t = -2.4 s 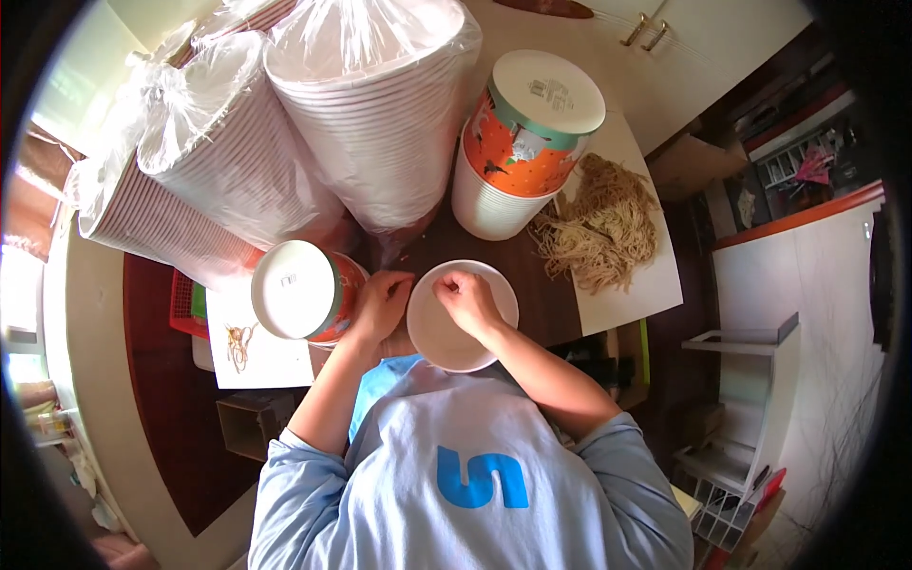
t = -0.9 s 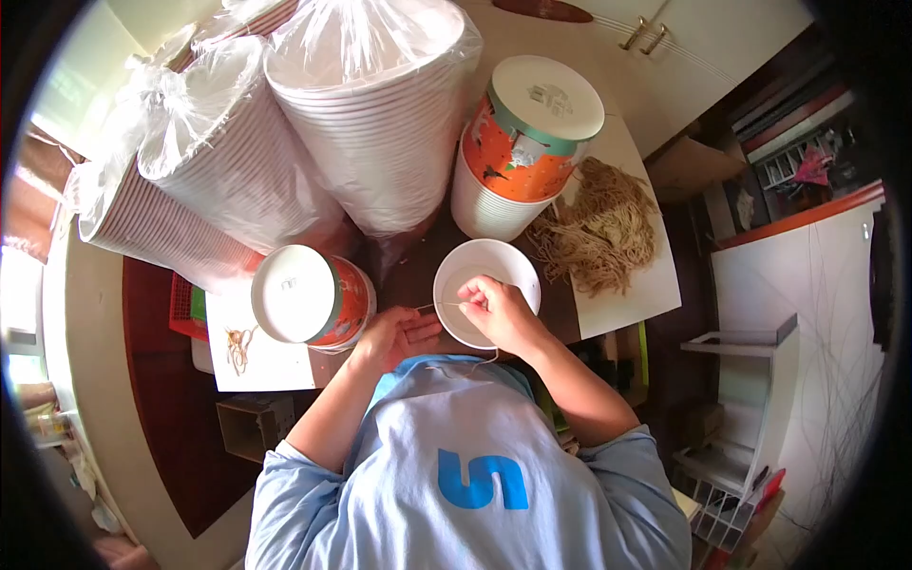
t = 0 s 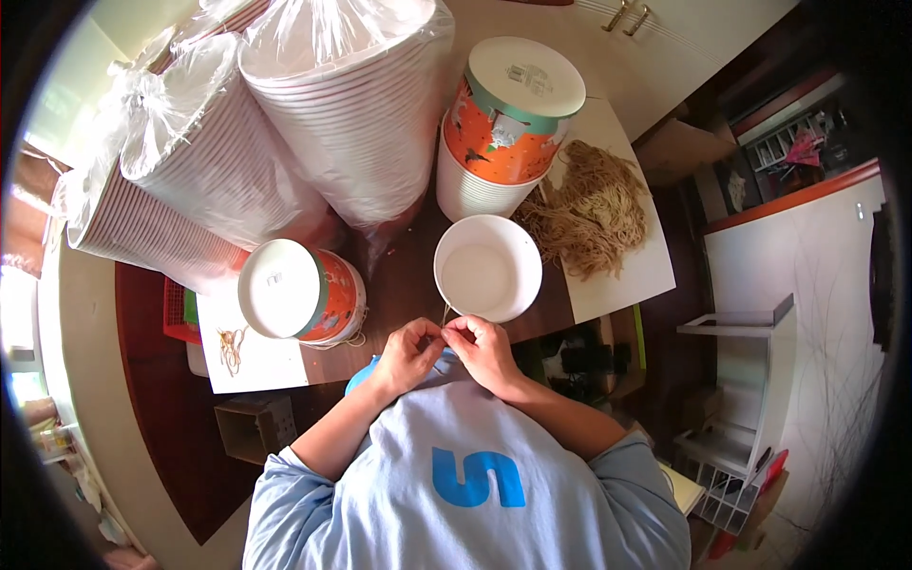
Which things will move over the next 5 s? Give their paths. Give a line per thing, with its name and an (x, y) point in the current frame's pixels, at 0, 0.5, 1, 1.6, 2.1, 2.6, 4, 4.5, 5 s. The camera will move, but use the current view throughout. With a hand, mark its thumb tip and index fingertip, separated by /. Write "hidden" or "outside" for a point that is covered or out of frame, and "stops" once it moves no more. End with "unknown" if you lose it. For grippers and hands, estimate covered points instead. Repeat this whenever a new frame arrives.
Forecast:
orange printed paper bucket: (487, 268) (487, 268) (471, 260) (471, 261) (471, 261) (471, 261) (447, 256) (446, 260) (456, 287)
piece of tan twine: (445, 319) (451, 316) (452, 318) (452, 320) (450, 320) (450, 320) (442, 320) (444, 342) (496, 320)
left hand: (441, 341)/(441, 335) (439, 330)/(447, 308) (450, 330)/(453, 330) (452, 333)/(453, 338) (444, 334)/(440, 326) (445, 336)/(444, 327) (434, 342)/(436, 341) (439, 362)/(442, 359) (375, 375)/(381, 368)
right hand: (445, 332)/(449, 330) (450, 335)/(455, 329) (461, 326)/(464, 324) (458, 323)/(449, 323) (455, 321)/(449, 324) (456, 322)/(450, 323) (466, 324)/(472, 317) (451, 332)/(451, 327) (503, 318)/(503, 313)

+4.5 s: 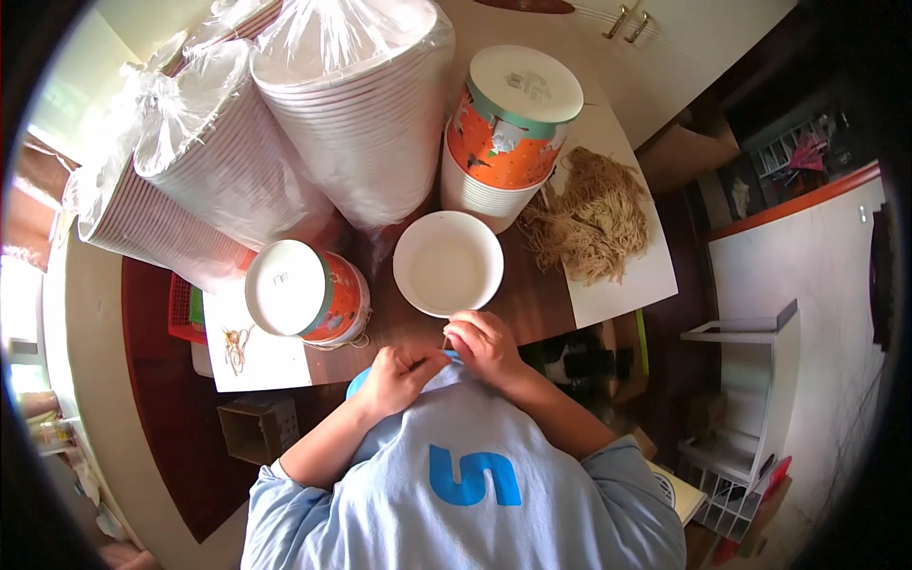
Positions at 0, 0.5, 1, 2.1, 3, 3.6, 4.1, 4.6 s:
orange printed paper bucket: (447, 264) (458, 290) (471, 274) (471, 274) (471, 274) (471, 274) (473, 288) (474, 288)
piece of tan twine: (445, 343) (497, 322) (513, 308) (510, 304) (443, 322) (442, 312) (444, 269) (442, 269)
left hand: (440, 363)/(443, 360) (377, 374)/(383, 367) (428, 312)/(439, 326) (429, 315)/(442, 331) (435, 329)/(436, 329) (431, 316)/(435, 310) (411, 269)/(414, 261) (413, 268)/(417, 260)
right hand: (453, 333)/(452, 328) (503, 320)/(504, 316) (429, 337)/(422, 310) (441, 328)/(435, 314) (447, 325)/(448, 319) (448, 315)/(450, 311) (443, 270)/(444, 271) (439, 269)/(440, 268)

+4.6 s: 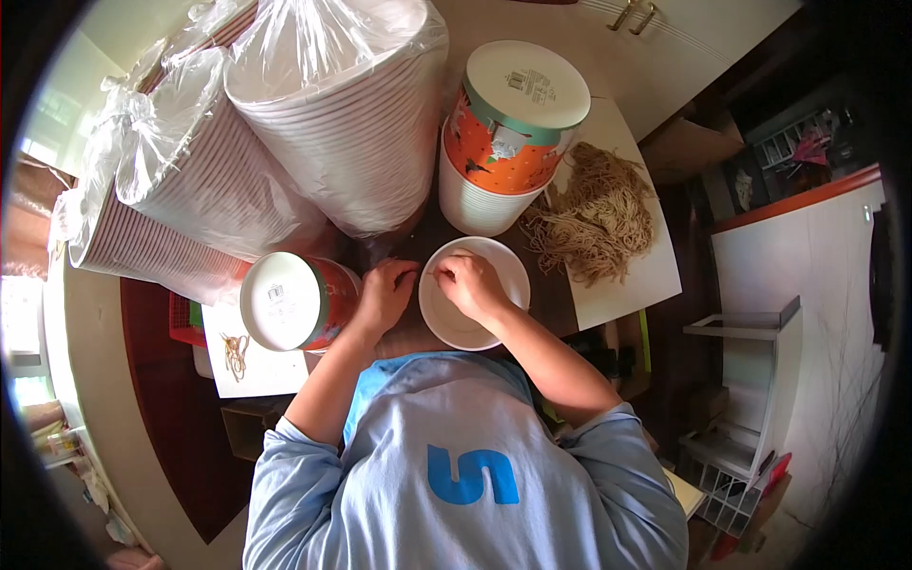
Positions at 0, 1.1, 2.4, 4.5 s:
orange printed paper bucket: (475, 294) (479, 286) (466, 293) (433, 279)
piece of tan twine: (442, 274) (426, 331) stops
left hand: (412, 273)/(415, 264) (407, 346)/(411, 344) (422, 348)/(426, 346) (426, 346)/(423, 345)
right hand: (439, 273)/(440, 273) (456, 346)/(457, 330) (439, 342)/(436, 334) (440, 340)/(429, 342)

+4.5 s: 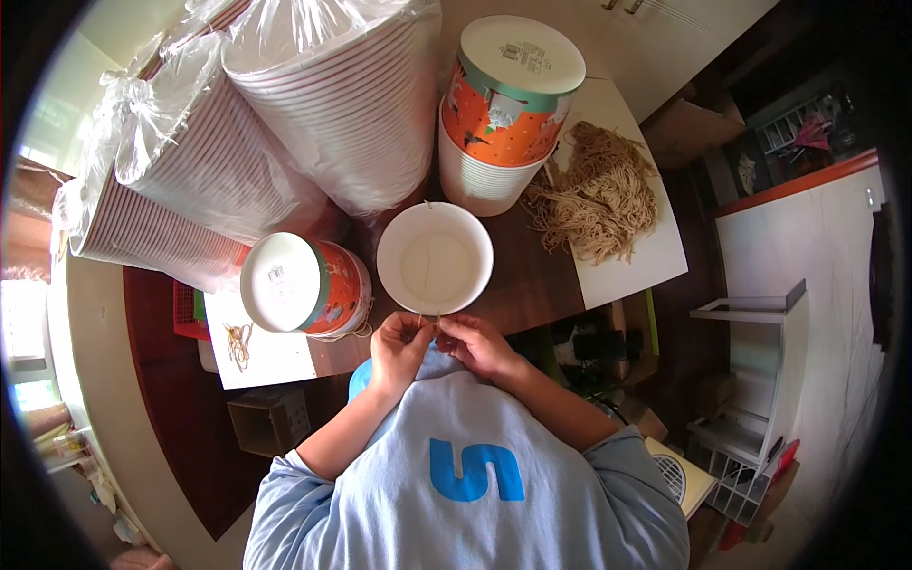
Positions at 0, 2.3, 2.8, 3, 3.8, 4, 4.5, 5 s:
orange printed paper bucket: (435, 258) (435, 258) (435, 258) (435, 258) (436, 277) (437, 277) (433, 289) (241, 361)
piece of tan twine: (433, 316) (430, 319) (424, 321) (423, 320) (409, 322) (415, 333) (417, 318) (357, 417)
left hand: (430, 327)/(427, 326) (438, 327)/(439, 325) (412, 321)/(419, 325) (415, 324)/(423, 328) (412, 335)/(414, 337) (402, 325)/(407, 329) (383, 346)/(378, 318) (242, 450)/(196, 359)
right hand: (444, 320)/(433, 323) (446, 321)/(443, 320) (452, 317)/(451, 315) (449, 319)/(445, 322) (434, 341)/(435, 336) (431, 342)/(433, 336) (461, 249)/(464, 239) (358, 358)/(287, 345)

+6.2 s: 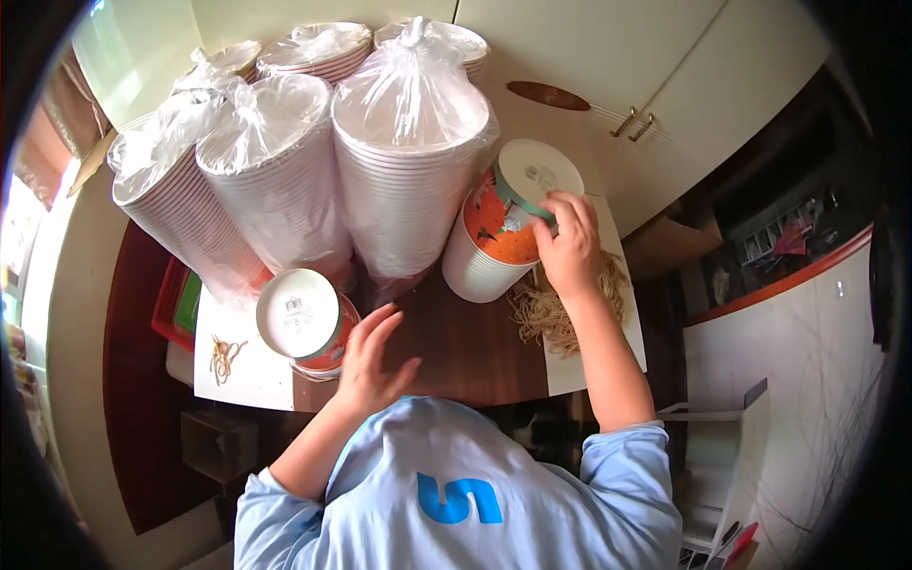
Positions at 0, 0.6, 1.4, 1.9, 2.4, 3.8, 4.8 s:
orange printed paper bucket: (523, 199) (697, 178) (435, 362) (436, 362) (443, 353) stops
piece of tan twine: hidden hidden hidden hidden (563, 296) (461, 372) (444, 385)
left hand: (410, 358)/(394, 315) (480, 298)/(461, 255) (393, 358)/(406, 332) (396, 353)/(392, 324) (458, 353)/(461, 331) (433, 370)/(445, 391) (428, 373)/(438, 392)
right hand: (534, 220)/(546, 202) (750, 241)/(750, 228) (539, 338)/(544, 335) (546, 333)/(548, 330) (580, 320)/(574, 320) (472, 370)/(471, 367) (451, 388)/(452, 382)

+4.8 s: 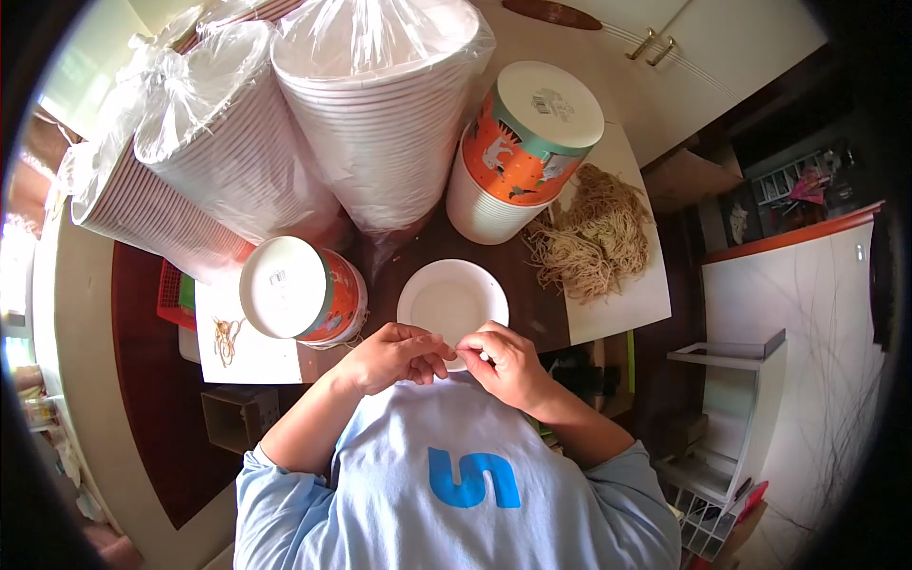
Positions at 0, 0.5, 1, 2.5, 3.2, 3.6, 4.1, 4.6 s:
orange printed paper bucket: (453, 309) (453, 309) (453, 309) (476, 316) (476, 318) (476, 317) (476, 317) (473, 308)
piece of tan twine: (456, 351) (455, 358) (448, 359) (469, 306) (449, 300) (443, 300) (438, 299) (451, 311)
left hand: (438, 337)/(450, 357) (448, 359)/(449, 363) (442, 363)/(443, 362) (428, 306)/(426, 296) (414, 300)/(422, 298) (416, 299)/(423, 296) (420, 303)/(430, 294) (403, 305)/(413, 302)
right hand: (464, 353)/(465, 347) (462, 359)/(464, 354) (456, 363)/(457, 353) (470, 306)/(472, 303) (444, 298)/(445, 300) (439, 297)/(440, 296) (436, 296)/(436, 296) (462, 324)/(471, 303)

